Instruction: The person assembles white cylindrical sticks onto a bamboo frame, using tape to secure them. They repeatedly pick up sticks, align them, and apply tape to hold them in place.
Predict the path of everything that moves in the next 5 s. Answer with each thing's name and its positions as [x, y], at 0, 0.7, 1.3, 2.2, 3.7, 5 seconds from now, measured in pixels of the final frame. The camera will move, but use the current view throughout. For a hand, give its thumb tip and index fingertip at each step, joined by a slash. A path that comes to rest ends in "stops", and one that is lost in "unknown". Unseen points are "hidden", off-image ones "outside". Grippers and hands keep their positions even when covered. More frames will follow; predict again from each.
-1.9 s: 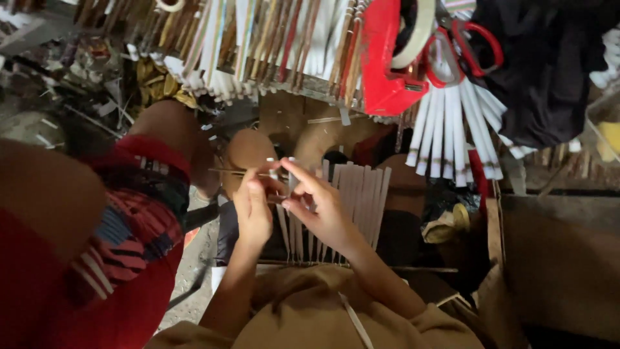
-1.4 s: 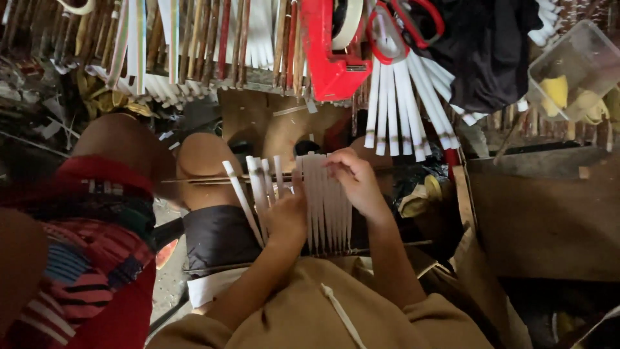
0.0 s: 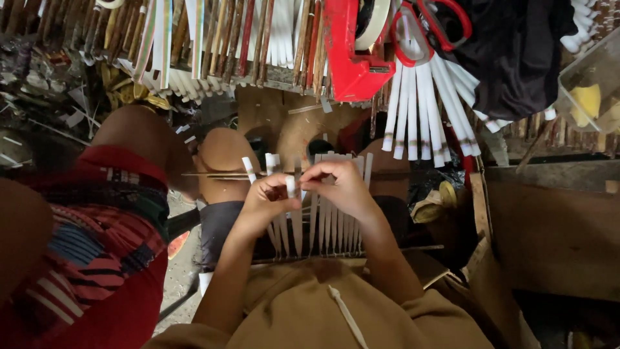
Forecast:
left hand: [308, 203]/[301, 184] [263, 183]/[268, 171] [262, 177]/[268, 171] [269, 184]/[271, 180] [244, 174]/[274, 159] [320, 183]/[312, 178]
right hand: [296, 187]/[298, 179] [310, 149]/[319, 109] [351, 109]/[357, 80] [376, 86]/[385, 108] [284, 188]/[292, 189] [316, 176]/[319, 174]

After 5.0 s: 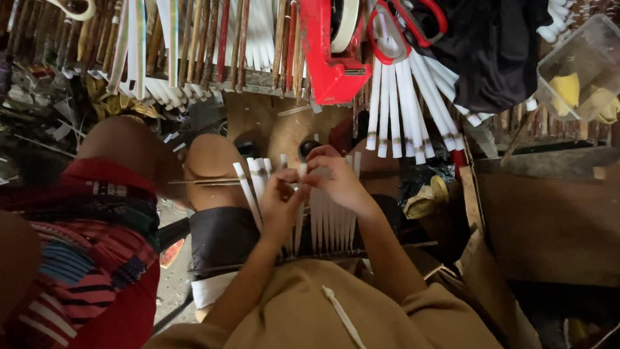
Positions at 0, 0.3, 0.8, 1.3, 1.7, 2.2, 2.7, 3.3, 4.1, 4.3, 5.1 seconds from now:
left hand: [306, 182]/[298, 178] [303, 203]/[295, 189] [285, 193]/[286, 184] [229, 185]/[235, 162] [285, 186]/[294, 180] [316, 197]/[316, 166] [321, 191]/[317, 177] [313, 198]/[320, 188] [257, 182]/[260, 180] [255, 183]/[258, 180] [254, 180]/[256, 175]
right hand: [302, 176]/[305, 173] [297, 187]/[310, 186] [265, 220]/[281, 143] [255, 208]/[246, 161] [317, 170]/[313, 171] [336, 171]/[340, 161] [318, 179]/[319, 174] [305, 202]/[308, 173] [347, 47]/[364, 79] [355, 88]/[365, 111] [350, 109]/[390, 77]

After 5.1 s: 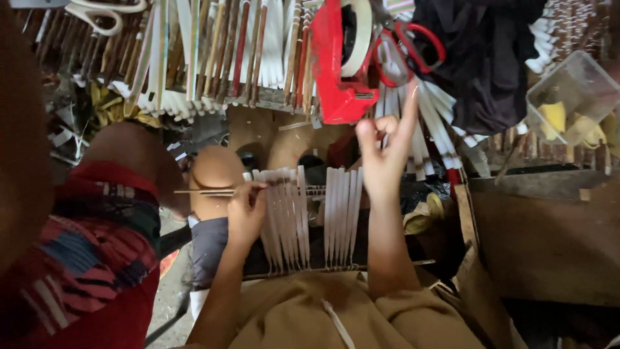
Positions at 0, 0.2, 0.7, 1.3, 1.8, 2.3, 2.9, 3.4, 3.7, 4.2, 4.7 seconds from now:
left hand: [261, 190]/[263, 185] [252, 187]/[246, 163] [261, 191]/[273, 175] [310, 214]/[311, 181] [329, 205]/[322, 181] [330, 201]/[322, 186] [311, 196]/[304, 191] [323, 206]/[316, 191] [322, 220]/[312, 200] [301, 200]/[303, 189] [262, 192]/[268, 158]
right hand: [359, 125]/[398, 97] [281, 217]/[275, 203] [274, 208]/[283, 212] [359, 187]/[357, 185] [339, 181]/[345, 183] [324, 192]/[332, 185] [317, 189]/[323, 194] [319, 199]/[324, 204] [313, 196]/[325, 200] [284, 227]/[336, 144] [276, 211]/[304, 157]

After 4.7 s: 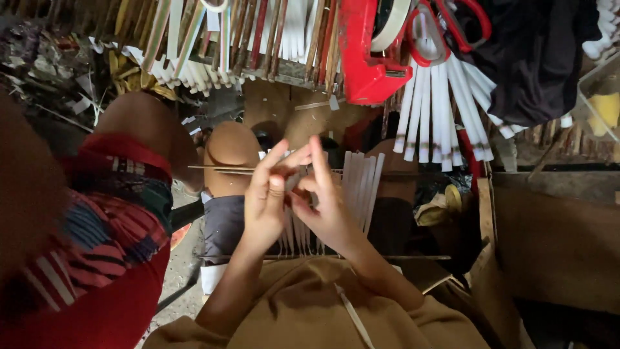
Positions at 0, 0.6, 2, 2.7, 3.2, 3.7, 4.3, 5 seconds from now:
white sticks strung on a bamboo frame: [320, 204] [323, 203] [313, 196] [316, 201] [315, 205] [312, 205] [319, 205] [325, 219]
left hand: [274, 173]/[283, 138] [269, 172]/[277, 139] [349, 189]/[345, 176] [337, 196]/[350, 186] [284, 170]/[290, 190] [292, 176]/[295, 194] [297, 178]/[300, 193] [250, 141]/[256, 109]
right hand: [289, 194]/[321, 139] [290, 200]/[316, 142] [346, 174]/[349, 166] [323, 214]/[324, 161] [381, 42]/[380, 61] [387, 72]/[417, 43] [379, 9]/outside [297, 189]/[294, 198]

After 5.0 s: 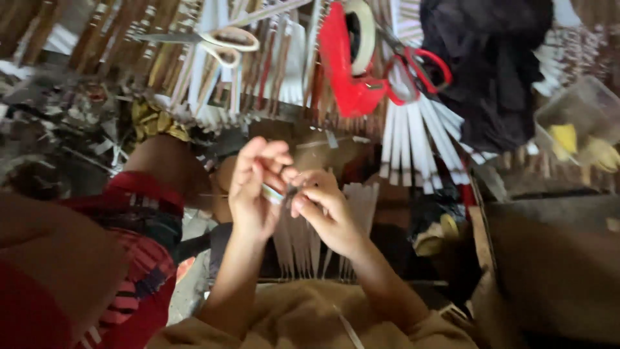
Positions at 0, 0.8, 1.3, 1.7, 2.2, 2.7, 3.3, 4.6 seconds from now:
white sticks strung on a bamboo frame: [320, 231] [314, 223] [312, 220] [316, 220] [316, 228] [313, 228] [314, 225] [320, 226]
left hand: [256, 163]/[261, 139] [339, 219]/[339, 215] [335, 220]/[344, 195] [347, 211]/[345, 200] [338, 222]/[336, 209] [279, 185]/[286, 169] [295, 183]/[307, 176] [340, 216]/[336, 201]
right hand: [295, 204]/[293, 213] [367, 197]/[363, 198] [360, 196]/[366, 197] [346, 201]/[352, 197] [337, 206]/[345, 208] [309, 203]/[323, 161] [321, 198]/[322, 185] [339, 201]/[341, 197]

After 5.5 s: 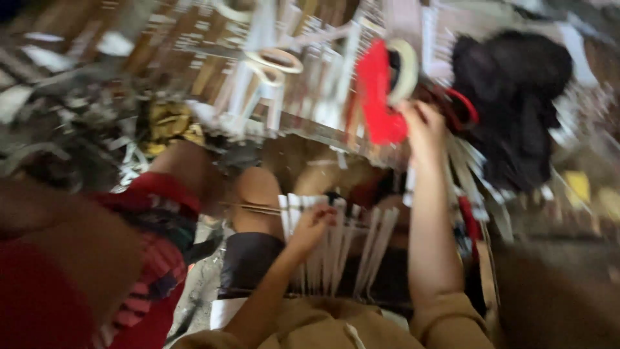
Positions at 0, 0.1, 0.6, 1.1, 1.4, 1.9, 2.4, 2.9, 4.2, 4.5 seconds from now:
left hand: [329, 218]/[335, 213] [331, 220]/[339, 214] [331, 217]/[337, 216] [329, 217]/[336, 215] [330, 216]/[337, 216] [326, 214]/[331, 211] [313, 219]/[333, 206] [328, 223]/[345, 211] [363, 242]/[358, 231] [371, 252]/[377, 218]
right hand: [402, 100]/[404, 103] [400, 94]/[398, 104] [428, 104]/[426, 124] [433, 137]/[439, 127] [408, 113]/[441, 78] [415, 144]/[455, 109] [335, 249]/[325, 242] [330, 238]/[330, 252] [405, 230]/[404, 231] [402, 229]/[405, 231]

